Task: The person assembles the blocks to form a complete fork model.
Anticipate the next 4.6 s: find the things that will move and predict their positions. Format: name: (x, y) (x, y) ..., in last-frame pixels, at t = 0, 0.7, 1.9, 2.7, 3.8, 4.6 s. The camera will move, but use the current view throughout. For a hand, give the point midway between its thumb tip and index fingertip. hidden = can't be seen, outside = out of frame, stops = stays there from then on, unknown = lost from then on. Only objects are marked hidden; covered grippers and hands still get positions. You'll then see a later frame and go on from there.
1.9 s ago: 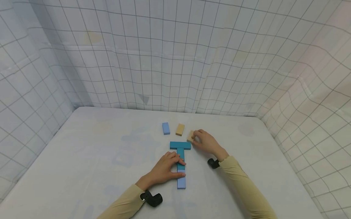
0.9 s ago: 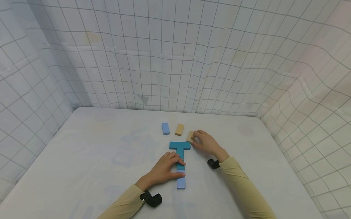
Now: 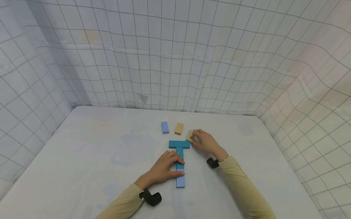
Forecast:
right hand: (186, 140) (186, 140) (186, 141) (184, 135) (177, 132) (178, 135)

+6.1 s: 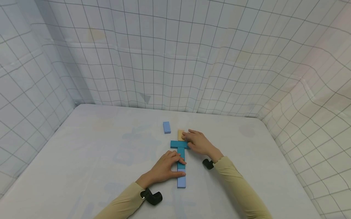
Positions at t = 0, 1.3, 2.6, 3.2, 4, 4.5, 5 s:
left hand: (180, 170) (180, 169) (180, 169) (181, 169) (180, 170) (180, 167) (161, 127)

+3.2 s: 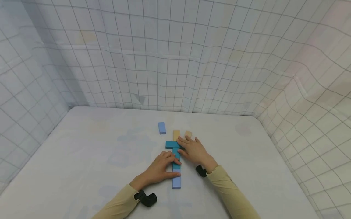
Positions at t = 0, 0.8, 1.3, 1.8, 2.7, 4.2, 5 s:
small light blue block: (162, 128) (162, 128) (162, 128) (162, 128) (162, 129) (164, 134) (164, 136)
left hand: (176, 170) (175, 171) (174, 168) (156, 128) (156, 126) (158, 132) (159, 132)

